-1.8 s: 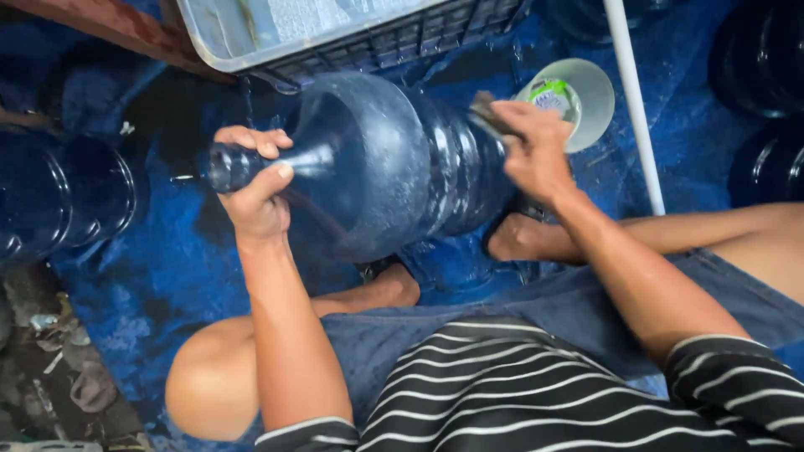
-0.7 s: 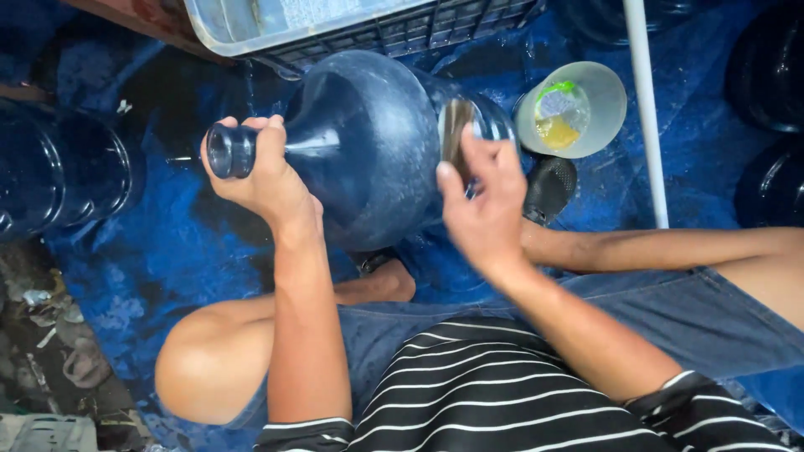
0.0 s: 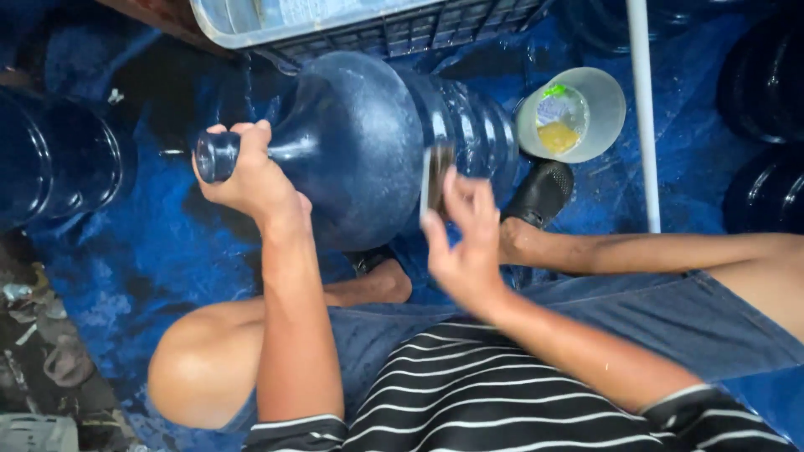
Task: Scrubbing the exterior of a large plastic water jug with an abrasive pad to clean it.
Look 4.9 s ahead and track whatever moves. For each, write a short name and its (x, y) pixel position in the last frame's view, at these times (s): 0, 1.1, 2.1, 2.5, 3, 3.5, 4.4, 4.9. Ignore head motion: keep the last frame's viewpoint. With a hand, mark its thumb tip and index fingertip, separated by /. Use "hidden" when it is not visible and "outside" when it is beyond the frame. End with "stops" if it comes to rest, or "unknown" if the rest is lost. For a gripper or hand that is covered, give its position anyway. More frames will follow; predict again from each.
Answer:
large blue plastic water jug: (373, 148) (376, 171) (369, 184) (368, 190) (377, 188) (390, 173) (382, 187) (364, 180)
flat brown scrubbing pad: (436, 180) (467, 146) (446, 137) (435, 146) (566, 113) (553, 113) (431, 102) (455, 159)
left hand: (266, 124)/(226, 131) (302, 139)/(250, 112) (291, 140)/(245, 121) (293, 144)/(248, 126) (305, 130)/(258, 124) (316, 161)/(261, 126) (321, 157)/(281, 133) (300, 143)/(263, 127)
right hand: (429, 214)/(444, 169) (474, 172)/(475, 136) (462, 160)/(453, 129) (449, 172)/(441, 138) (567, 136)/(575, 110) (552, 120)/(556, 114) (437, 107)/(436, 87) (459, 180)/(465, 149)

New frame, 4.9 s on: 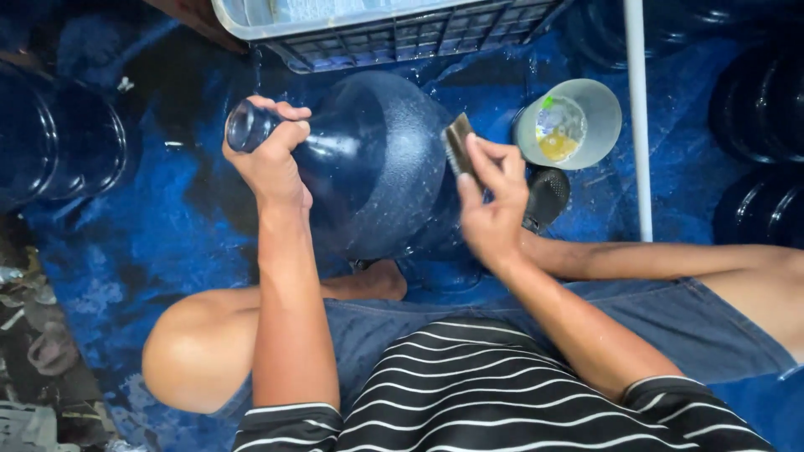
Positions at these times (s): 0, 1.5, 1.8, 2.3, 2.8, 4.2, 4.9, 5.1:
large blue plastic water jug: (371, 166) (356, 181) (367, 186) (372, 170) (391, 160) (374, 175) (375, 168) (373, 156)
flat brown scrubbing pad: (460, 148) (432, 168) (457, 154) (456, 186) (458, 92) (494, 149) (558, 119) (529, 107)
left hand: (310, 125)/(275, 107) (297, 117)/(255, 101) (304, 124)/(265, 102) (312, 143)/(261, 116) (331, 133)/(286, 107) (297, 131)/(254, 124) (282, 140)/(234, 132) (266, 127)/(235, 135)
right hand: (463, 170)/(470, 138) (440, 195)/(437, 166) (465, 179)/(463, 146) (453, 214)/(466, 174) (474, 115)/(470, 83) (517, 163)/(487, 135) (554, 127)/(560, 120) (533, 124)/(536, 92)

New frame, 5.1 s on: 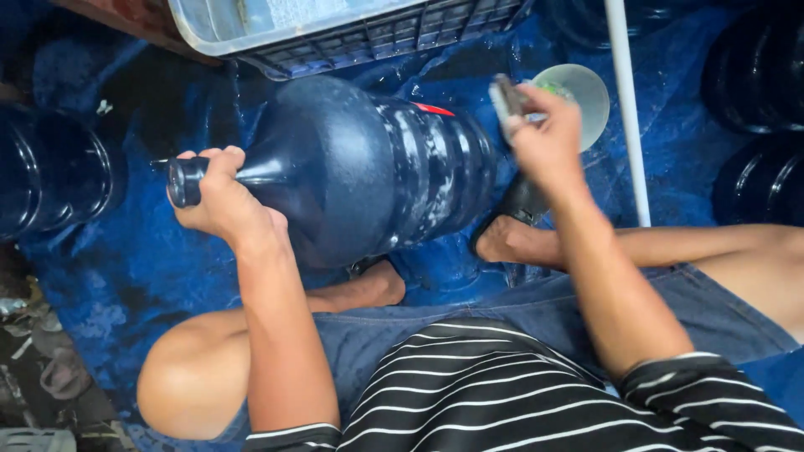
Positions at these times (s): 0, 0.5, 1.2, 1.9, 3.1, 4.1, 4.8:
flat brown scrubbing pad: (506, 103) (439, 146) (420, 153) (423, 140) (430, 164) (545, 96) (530, 96)
left hand: (235, 151)/(204, 163) (236, 139)/(193, 142) (237, 126)/(195, 129) (254, 122)/(206, 119) (217, 122)/(171, 151) (234, 131)/(195, 137) (255, 147)/(225, 150)
right hand: (512, 120)/(512, 87) (437, 171)/(443, 140) (439, 179)/(426, 157) (442, 163)/(426, 134) (464, 186)/(437, 163) (549, 129)/(556, 83) (536, 114)/(537, 85)

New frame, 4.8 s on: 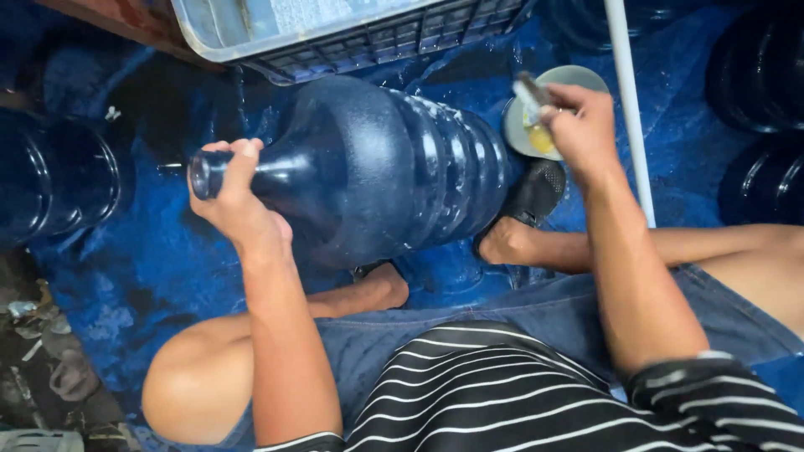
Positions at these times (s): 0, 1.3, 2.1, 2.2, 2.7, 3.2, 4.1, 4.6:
large blue plastic water jug: (362, 169) (353, 170) (352, 172) (348, 167) (351, 162) stops
flat brown scrubbing pad: (531, 97) (449, 153) (465, 166) (455, 148) (425, 179) (446, 173) (432, 152) (412, 177)
left hand: (257, 148)/(228, 151) (262, 142)/(228, 129) (254, 145)/(224, 136) (251, 142)/(222, 135) (239, 139)/(213, 143) (229, 146)/(208, 155) (224, 143)/(194, 164) (234, 138)/(208, 146)
right hand: (538, 115)/(539, 85) (460, 176)/(453, 148) (479, 190)/(471, 172) (472, 172)/(462, 153) (442, 201)/(429, 189) (467, 215)/(454, 179) (452, 186)/(438, 162) (432, 193)/(413, 182)

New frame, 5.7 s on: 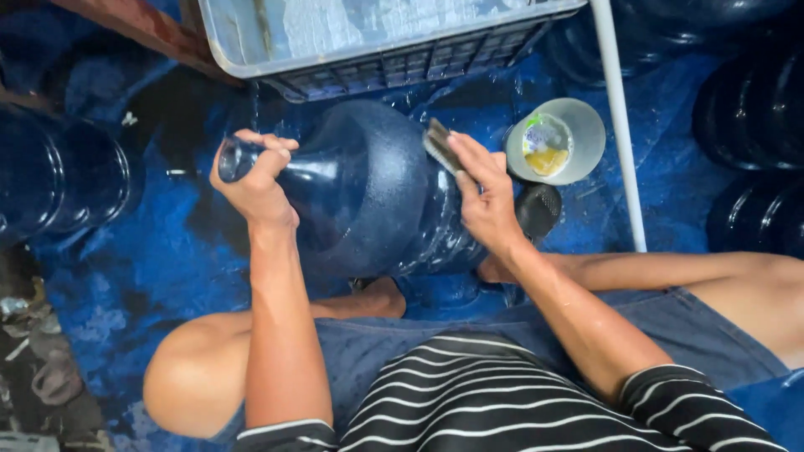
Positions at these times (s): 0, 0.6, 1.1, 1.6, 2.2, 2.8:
large blue plastic water jug: (364, 188) (377, 205) (378, 204) (388, 177) (383, 179) (381, 182)
flat brown scrubbing pad: (442, 147) (478, 172) (544, 134) (533, 126) (464, 145) (468, 154)
left hand: (290, 156)/(264, 143) (309, 172)/(278, 151) (288, 161)/(232, 181) (298, 168)/(267, 158) (293, 173)/(268, 170) (289, 170)/(281, 163)
right hand: (459, 169)/(448, 138) (492, 180)/(475, 161) (543, 147)/(556, 135) (543, 141)/(545, 114) (470, 166)/(475, 138) (479, 182)/(477, 148)

